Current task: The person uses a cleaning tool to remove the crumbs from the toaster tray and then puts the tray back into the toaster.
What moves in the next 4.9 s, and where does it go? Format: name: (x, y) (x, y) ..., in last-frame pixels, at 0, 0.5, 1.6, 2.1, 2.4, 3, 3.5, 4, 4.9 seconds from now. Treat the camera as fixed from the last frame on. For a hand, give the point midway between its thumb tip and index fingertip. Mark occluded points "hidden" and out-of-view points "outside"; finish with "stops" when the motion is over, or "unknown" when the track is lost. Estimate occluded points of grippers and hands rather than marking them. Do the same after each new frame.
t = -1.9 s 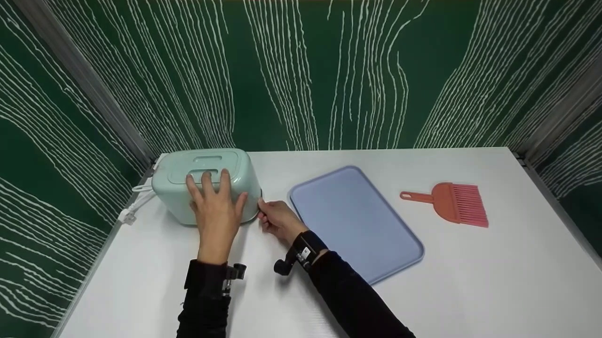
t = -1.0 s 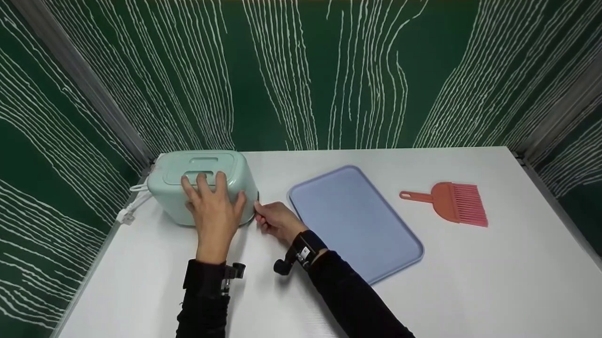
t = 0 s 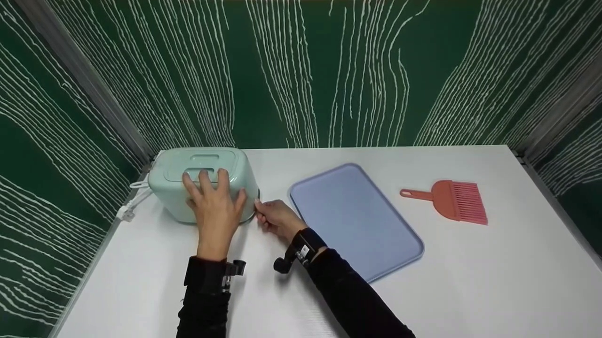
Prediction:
right hand: (268, 206) (267, 205) (271, 205) (271, 204) (270, 205) (276, 205) (283, 203) (285, 204) (292, 205)

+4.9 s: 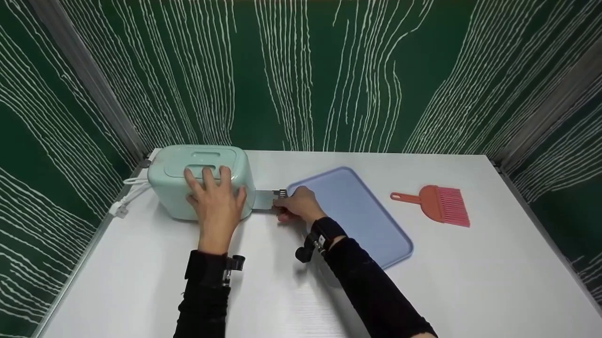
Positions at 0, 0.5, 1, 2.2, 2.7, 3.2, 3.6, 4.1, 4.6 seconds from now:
metal toaster crumb tray: (267, 199) (268, 199) (273, 198) (279, 193) (283, 193) (289, 191) (292, 189) (298, 186) (305, 181)
right hand: (289, 205) (291, 206) (301, 201) (310, 191) (317, 189) (324, 188) (327, 187) (332, 187) (338, 184)

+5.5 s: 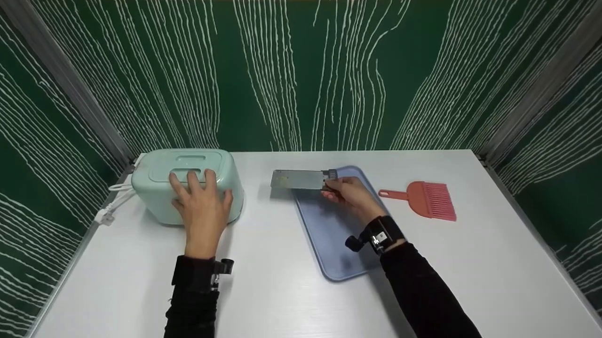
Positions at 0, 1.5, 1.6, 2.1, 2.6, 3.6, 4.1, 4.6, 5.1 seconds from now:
metal toaster crumb tray: (303, 179) (313, 184) (314, 184) (318, 184) (324, 182) (334, 184) (331, 186) stops
left hand: (232, 180) (231, 180) (231, 181) (234, 179) (263, 181) (351, 217) (365, 206) (362, 200) (361, 196)
right hand: (336, 182) (348, 191) (349, 192) (353, 193) (359, 191) (370, 196) (369, 200) (366, 204) (359, 208)

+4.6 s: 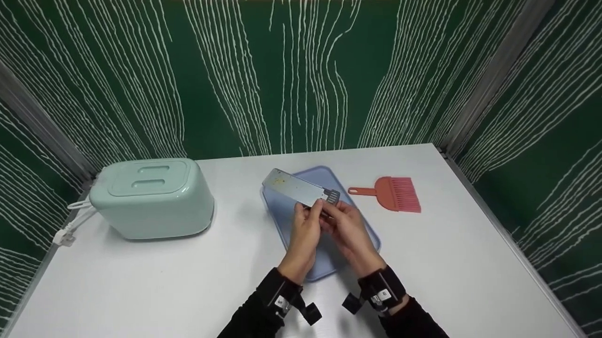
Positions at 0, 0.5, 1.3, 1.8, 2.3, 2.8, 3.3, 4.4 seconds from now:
metal toaster crumb tray: (300, 190) (298, 190) (303, 188) (304, 187) (303, 185) (303, 187) (302, 192) (299, 213)
left hand: (329, 198) (328, 195) (328, 197) (326, 195) (325, 199) (321, 199) (316, 201) (309, 220)
right hand: (333, 202) (327, 207) (322, 213) (320, 213) (317, 216) (314, 226) (343, 221) (371, 190)

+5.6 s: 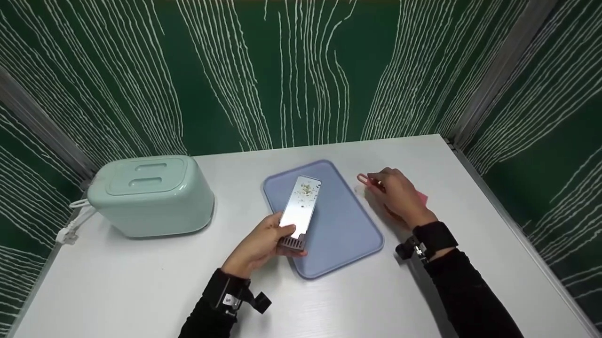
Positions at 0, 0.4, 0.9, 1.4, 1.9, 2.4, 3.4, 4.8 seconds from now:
metal toaster crumb tray: (300, 210) (301, 210) (301, 211) (300, 210) (299, 214) (300, 211) (298, 210) (288, 221)
small coral hand brush: (395, 195) (394, 203) (400, 200) (413, 194) (426, 197) (426, 199) (383, 184) (323, 216)
left hand: (310, 218) (311, 219) (312, 220) (311, 219) (305, 220) (303, 217) (298, 218) (301, 213)
right hand: (380, 180) (383, 178) (408, 167) (432, 169) (447, 188) (448, 188) (404, 164) (344, 193)

